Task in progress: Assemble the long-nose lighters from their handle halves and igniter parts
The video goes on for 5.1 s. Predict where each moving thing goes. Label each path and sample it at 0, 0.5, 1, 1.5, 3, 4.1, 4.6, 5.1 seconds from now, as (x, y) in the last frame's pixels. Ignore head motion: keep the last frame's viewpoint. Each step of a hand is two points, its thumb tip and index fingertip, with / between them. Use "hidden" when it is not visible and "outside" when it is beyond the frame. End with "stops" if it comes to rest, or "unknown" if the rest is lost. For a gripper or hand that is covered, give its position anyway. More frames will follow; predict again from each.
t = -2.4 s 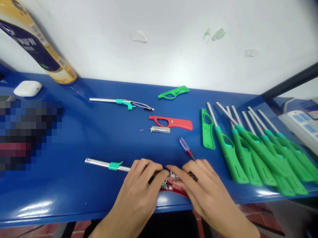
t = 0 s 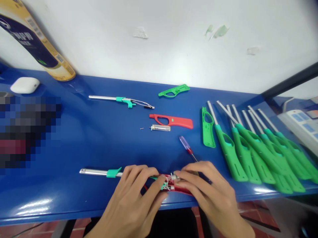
red long-nose lighter body: (164, 182) (165, 184) (166, 183) (163, 183) (155, 178) (152, 179) (152, 177) (149, 178)
red handle cover half: (172, 121) (172, 121) (172, 121) (172, 121) (187, 129) (164, 178) stops
left hand: (162, 189)/(168, 177) (162, 187)/(169, 180) (163, 190)/(168, 178) (158, 193)/(171, 183) (130, 185)/(146, 172) (122, 177)/(142, 174) (123, 179)/(142, 172) (113, 184)/(126, 166)
right hand: (187, 179)/(177, 173) (189, 177)/(177, 172) (186, 183)/(179, 178) (191, 185)/(175, 176) (216, 144)/(187, 126) (191, 189)/(168, 171) (191, 187)/(167, 173) (190, 192)/(167, 173)

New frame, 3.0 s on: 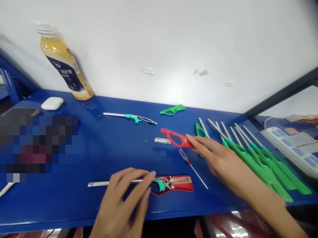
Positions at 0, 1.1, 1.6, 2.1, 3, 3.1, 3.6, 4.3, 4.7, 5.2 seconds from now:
red long-nose lighter body: (160, 183) (156, 186) (156, 186) (153, 187) (150, 189) (150, 190) (150, 201) (146, 176) (142, 171) (142, 171)
red handle cover half: (185, 141) (167, 184) (166, 184) (165, 186) (165, 190) (165, 191) (164, 202) (157, 177) (152, 168) (152, 168)
purple-handled screwdriver: (189, 164) (189, 164) (189, 164) (189, 164) (189, 164) (189, 164) (189, 164) (189, 164) (185, 154) (205, 155)
left hand: (140, 188)/(154, 174) (132, 182)/(148, 180) (132, 185)/(148, 179) (123, 190)/(135, 172) (127, 192)/(139, 177) (122, 196)/(139, 185) (115, 208)/(140, 193) (133, 181)/(144, 169) (135, 158)/(142, 148) (143, 141)/(143, 146)
right hand: (209, 154)/(185, 138) (191, 195)/(170, 178) (191, 194)/(170, 181) (191, 199)/(170, 180) (182, 193)/(169, 178) (184, 196)/(170, 180) (196, 214)/(175, 197) (182, 171)/(177, 161) (187, 156)/(189, 158) (204, 163)/(199, 155)

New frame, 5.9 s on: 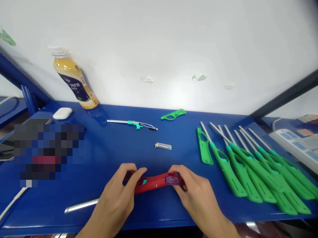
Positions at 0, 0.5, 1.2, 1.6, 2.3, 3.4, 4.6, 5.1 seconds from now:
red long-nose lighter body: (147, 184) (155, 184) (166, 180) (166, 180) (166, 180) (157, 181) stops
purple-handled screwdriver: (175, 180) (219, 196) (214, 193) (215, 195) (218, 185) (182, 177) (182, 175) (184, 173)
tiny screw: hidden hidden (166, 182) (166, 183) (172, 188) hidden hidden hidden
left hand: (129, 178)/(144, 169) (153, 179)/(158, 183) (165, 181)/(165, 183) (166, 180)/(165, 183) (168, 188)/(166, 167) (162, 184)/(167, 174) stops
right hand: (173, 178)/(168, 172) (204, 193)/(197, 186) (226, 194)/(215, 199) (227, 197)/(217, 202) (225, 182)/(224, 181) (187, 181)/(180, 168) (185, 175)/(176, 165) (189, 174)/(186, 161)

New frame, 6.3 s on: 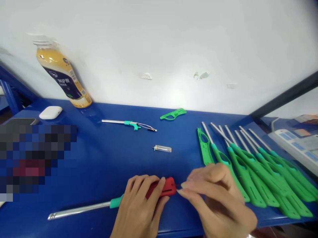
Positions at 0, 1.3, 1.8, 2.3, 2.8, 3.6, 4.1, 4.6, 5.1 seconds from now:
red long-nose lighter body: (155, 189) hidden (238, 163) (235, 162) (229, 165) stops
purple-handled screwdriver: (180, 190) hidden hidden hidden (206, 179) (173, 143) stops
metal igniter tube with wires: (128, 123) (128, 123) (128, 123) (128, 123) (124, 134) (118, 167) (113, 169) (104, 170) (101, 169)
teal trigger piece: (136, 127) (136, 127) (136, 127) (134, 132) (132, 137) (131, 141) stops
green handle half: (173, 114) (173, 114) (173, 114) (173, 114) (173, 114) (173, 114) (173, 114) (172, 115) (179, 121)

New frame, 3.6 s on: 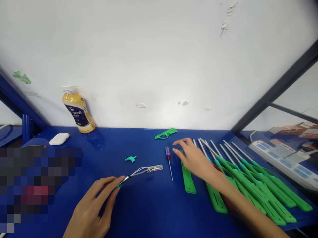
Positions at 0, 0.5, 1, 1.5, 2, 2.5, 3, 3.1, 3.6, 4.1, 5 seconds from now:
metal igniter tube with wires: (122, 182) (116, 185) (109, 186) (108, 184) (107, 187) (125, 214) (125, 217) (125, 219) (127, 224) (135, 227) (125, 219)
green handle half: (166, 134) (166, 134) (165, 134) (173, 139) (162, 205) (158, 216) (154, 215) (155, 216) (142, 212) stops
left hand: (118, 190)/(124, 176) (112, 194)/(117, 180) (108, 192)/(111, 180) (105, 192)/(112, 178) (103, 193)/(111, 181) (111, 227)/(129, 211) (114, 232)/(131, 218) (113, 234)/(132, 219) outside/(131, 226) outside/(139, 221) (114, 233)/(131, 215)
right hand: (176, 149)/(174, 145) (183, 155)/(186, 149) (169, 141)/(167, 134) (174, 143)/(173, 137) (178, 206)/(162, 193) (167, 216)/(165, 193) (170, 215)/(162, 214) (169, 216)/(160, 211) (158, 213)/(146, 219) (153, 219)/(146, 229) (152, 221)/(137, 218)

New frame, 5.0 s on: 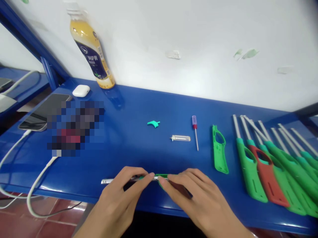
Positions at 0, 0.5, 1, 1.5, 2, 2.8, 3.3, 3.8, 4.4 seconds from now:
metal igniter tube with wires: (149, 178) (149, 179) (148, 180) (148, 181) (148, 182) (150, 180) (147, 177) (146, 175) (144, 171)
green handle half: (166, 177) (175, 176) (175, 176) (177, 175) (179, 174) (179, 175) (182, 179) (180, 179) (184, 179)
left hand: (137, 184)/(154, 175) (133, 185)/(153, 174) (139, 186)/(151, 174) (135, 185)/(151, 180) (140, 184)/(154, 180) (150, 177)/(156, 179) (146, 177)/(153, 175) (147, 175)/(153, 175) (151, 123)/(156, 121)
right hand: (177, 187)/(160, 180) (175, 188)/(159, 177) (175, 186)/(159, 177) (173, 190)/(157, 179) (173, 190)/(157, 181) (177, 185)/(159, 179) (195, 195)/(191, 181) (194, 184)/(187, 184) (192, 186)/(185, 181)

